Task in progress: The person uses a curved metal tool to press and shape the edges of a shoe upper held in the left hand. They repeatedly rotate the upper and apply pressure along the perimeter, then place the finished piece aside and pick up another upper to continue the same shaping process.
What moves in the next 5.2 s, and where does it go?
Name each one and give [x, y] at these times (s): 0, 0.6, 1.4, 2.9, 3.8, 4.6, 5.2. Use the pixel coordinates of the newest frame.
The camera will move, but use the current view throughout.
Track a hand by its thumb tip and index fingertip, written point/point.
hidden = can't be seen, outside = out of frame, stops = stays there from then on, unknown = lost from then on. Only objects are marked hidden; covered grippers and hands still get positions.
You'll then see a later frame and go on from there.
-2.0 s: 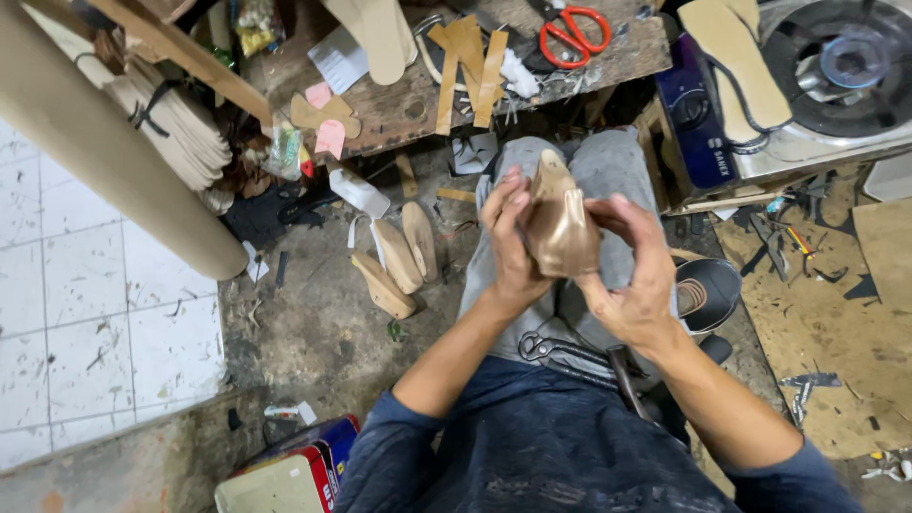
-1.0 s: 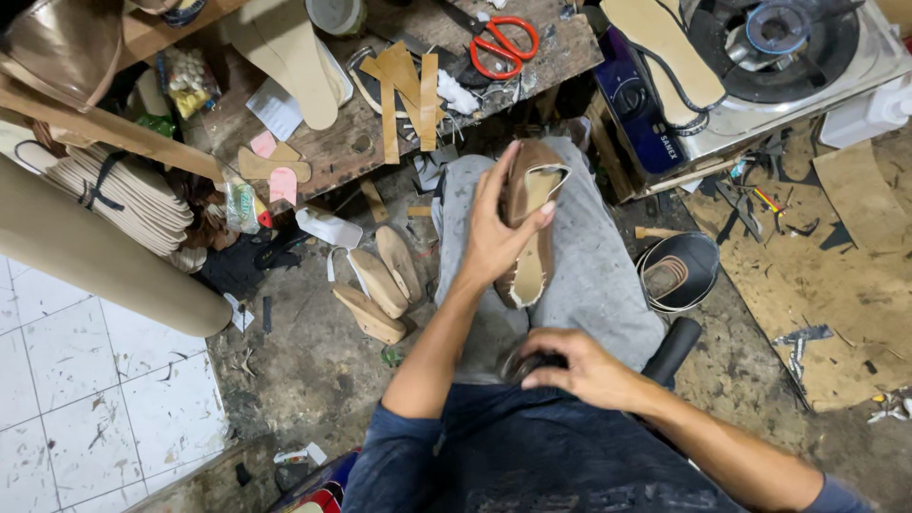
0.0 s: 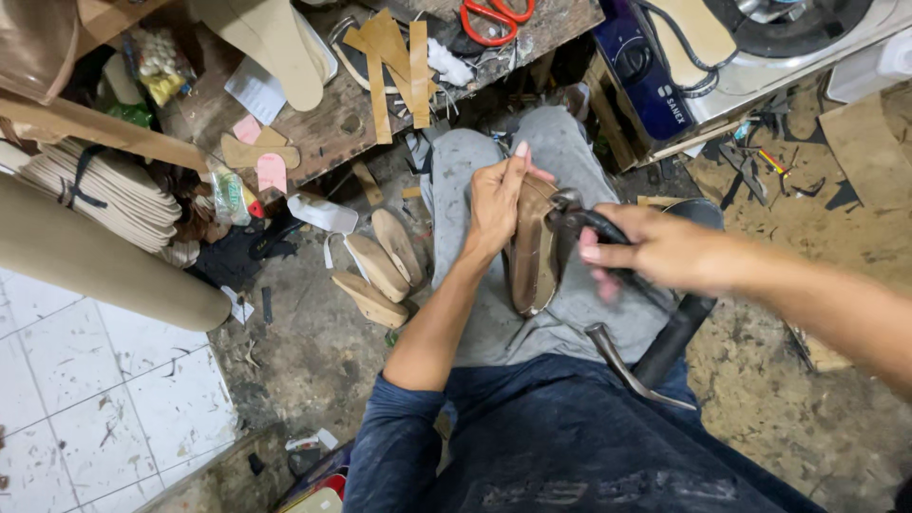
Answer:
bronze shoe upper on a last: [536, 245] [534, 242] [534, 238] [536, 235] [542, 232] [531, 222] [482, 181]
black metal pincers: [591, 231] [577, 211] [557, 193] [565, 183] [589, 185] [576, 205] [546, 208]
left hand: [522, 149]/[546, 178] [523, 138]/[548, 168] [524, 135]/[538, 161] [525, 131]/[546, 159] [532, 126]/[559, 162] [512, 119]/[546, 150] [421, 95]/[481, 142]
right hand: [584, 256]/[579, 258] [568, 231]/[582, 216] [596, 215]/[591, 199] [618, 209]/[608, 194] [611, 210]/[620, 197] [610, 238]/[612, 222] [563, 242]/[585, 221]

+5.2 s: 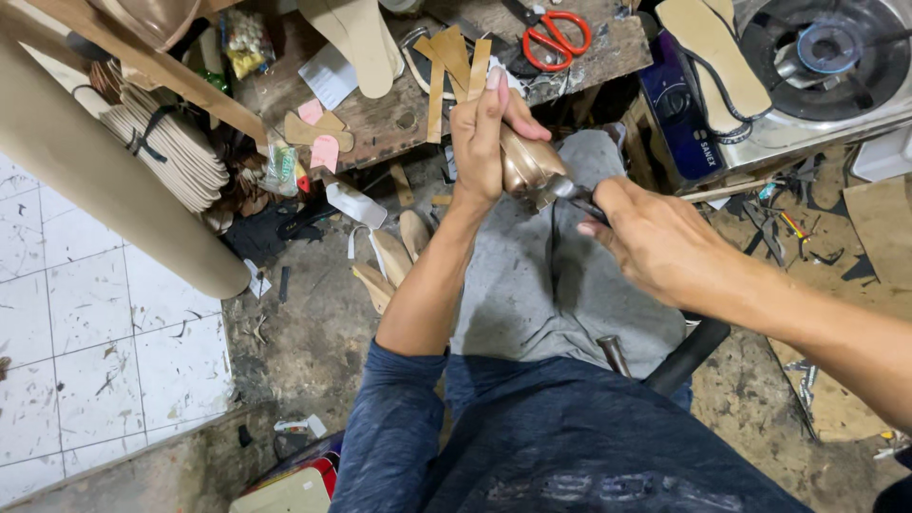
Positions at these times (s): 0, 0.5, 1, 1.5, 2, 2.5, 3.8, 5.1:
bronze shoe upper on a last: [527, 168] [529, 178] [505, 192] [495, 196] [499, 200] [495, 203] [493, 197] hidden
black metal pincers: [581, 200] [552, 210] [538, 222] [515, 223] [507, 230] [509, 237] [519, 290] [568, 352]
left hand: [490, 82]/[532, 134] [484, 106]/[513, 152] [439, 129]/[477, 169] [417, 141]/[453, 181] [419, 151]/[453, 188] [411, 154]/[443, 191] [405, 148]/[438, 181] [544, 172]/[553, 161]
right hand: [592, 233]/[615, 216] [583, 246]/[590, 221] [542, 250]/[563, 233] [539, 249]/[545, 233] [541, 262]/[545, 245] [518, 265]/[537, 249] [538, 319]/[543, 300] unknown

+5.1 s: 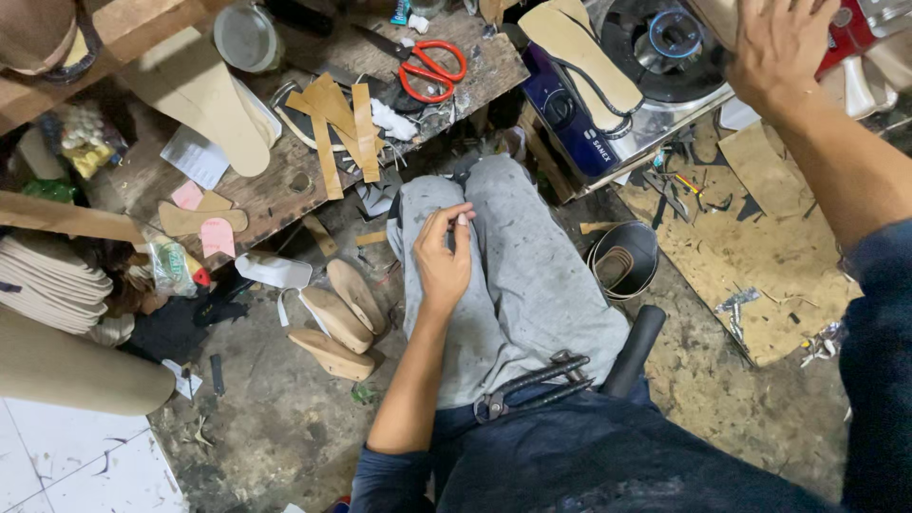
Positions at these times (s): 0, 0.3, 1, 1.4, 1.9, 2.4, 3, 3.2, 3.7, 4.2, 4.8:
bronze shoe upper on a last: hidden hidden [499, 262] [422, 237] [422, 259] [432, 280] [428, 275] [435, 276] [432, 286] [432, 288] [428, 281]
black metal pincers: [530, 389] [530, 389] [530, 389] [515, 397] [499, 337] [458, 313] [447, 299] [444, 299] [457, 314] [475, 317] [444, 316]
left hand: [460, 218]/[466, 206] [459, 219]/[465, 207] [379, 170]/[406, 184] [303, 192]/[341, 211] [304, 229]/[353, 245] [324, 257]/[376, 278] [324, 253]/[370, 275] [339, 252]/[381, 274] [334, 265]/[375, 291] [334, 273]/[376, 298] [319, 267]/[357, 288]

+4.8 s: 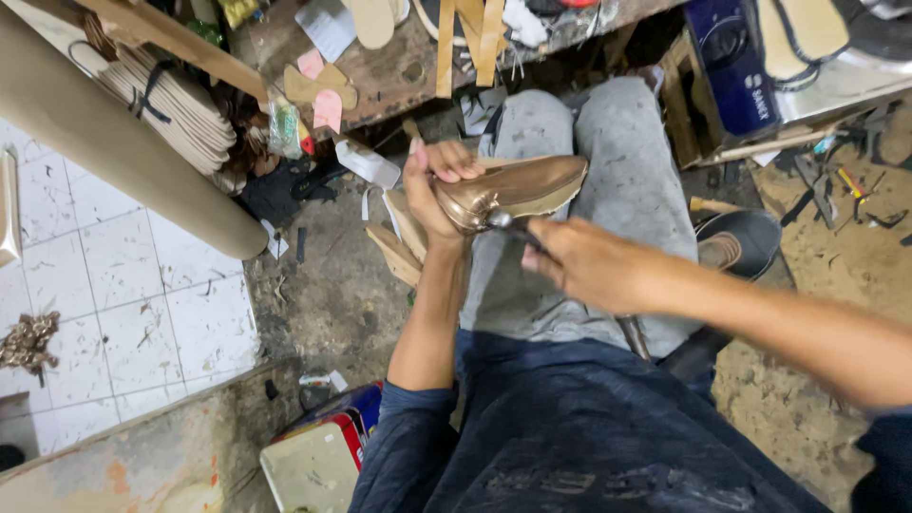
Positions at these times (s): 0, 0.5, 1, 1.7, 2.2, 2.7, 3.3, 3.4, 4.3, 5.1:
bronze shoe upper on a last: [513, 190] [585, 143] [604, 148] [593, 149] [583, 147] [577, 202] stops
black metal pincers: [519, 228] [550, 343] stops
curved cobbler's hammer with black handle: [681, 359] [672, 369] [838, 273] [727, 226] [598, 196] [827, 289] [629, 237] [628, 245] [636, 245] [609, 178]
left hand: [412, 145]/[442, 177] [457, 100]/[481, 123] [485, 94]/[512, 120] [483, 98]/[511, 123] [496, 69]/[516, 100] [586, 71]/[597, 102] [585, 77]/[591, 106] stops
right hand: [525, 273]/[546, 268] [693, 364]/[660, 317] [741, 248]/[712, 205] [623, 217]/[616, 196] [587, 220]/[599, 189] [674, 244]/[684, 197] [624, 227]/[631, 199] [625, 228]/[633, 207] [617, 228]/[632, 201] [602, 194]/[618, 177]

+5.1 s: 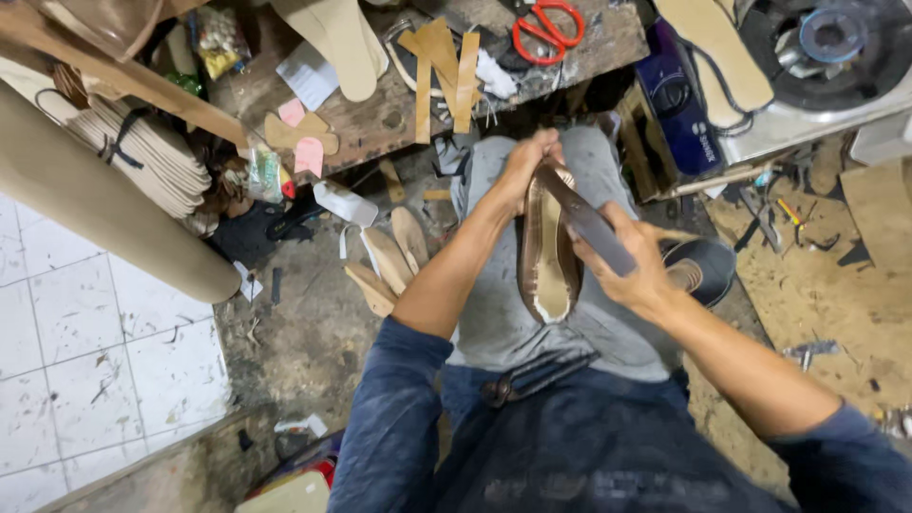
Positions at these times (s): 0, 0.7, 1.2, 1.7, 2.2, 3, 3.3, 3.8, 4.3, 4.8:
bronze shoe upper on a last: [549, 245] [550, 245] [550, 245] [550, 244] [550, 251] [573, 198] [577, 215] [571, 236] [507, 194] [489, 211]
curved cobbler's hammer with black handle: [587, 225] [607, 226] [668, 282] [601, 237] [605, 321] [819, 315] [709, 320] [724, 299] [644, 267] [639, 259]
left hand: [554, 127]/[561, 154] [553, 128]/[557, 151] [556, 128]/[557, 157] [554, 131]/[563, 157] [536, 135]/[562, 170] [601, 241]/[572, 151] [598, 262]/[548, 153] [601, 291]/[543, 185] [465, 231]/[460, 198] [396, 198]/[420, 200]
right hand: [582, 240]/[594, 224] [594, 233]/[599, 222] [601, 265]/[604, 263] [591, 241]/[609, 216] [597, 322]/[603, 291] [740, 324]/[758, 286] [690, 320]/[712, 296] [689, 304]/[707, 290] [585, 262]/[583, 259] [669, 291]/[632, 276]

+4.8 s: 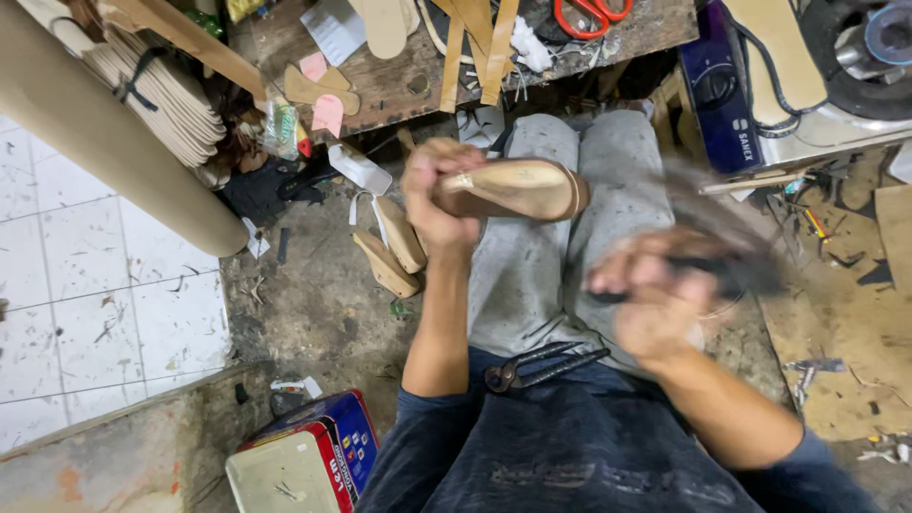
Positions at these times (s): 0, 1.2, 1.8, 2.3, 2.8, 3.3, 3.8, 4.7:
bronze shoe upper on a last: [510, 190] [566, 235] [533, 123] [610, 108] [533, 120] [517, 150] [504, 135] [574, 196]
black metal pincers: [544, 366] [544, 366] [532, 370] [538, 362] [538, 349] [567, 258] [558, 230] outside
curved cobbler's hammer with black handle: [712, 256] [683, 391] [661, 326] stops
tan strip: [500, 51] [500, 51] [500, 51] [500, 51] [500, 51] [500, 51] [500, 51] [504, 18]
left hand: [415, 167]/[440, 171] [557, 179]/[559, 121] [544, 115]/[524, 77] [636, 124]/[609, 72] [561, 117]/[531, 67] [545, 154]/[515, 111] [529, 140]/[500, 98] [513, 52]/[499, 48]
right hand: [691, 292]/[654, 273] [608, 291]/[571, 297] [546, 366]/[547, 354] [569, 303]/[573, 292] [543, 375]/[552, 354] [575, 277]/[555, 265] [570, 238]/[563, 246] outside

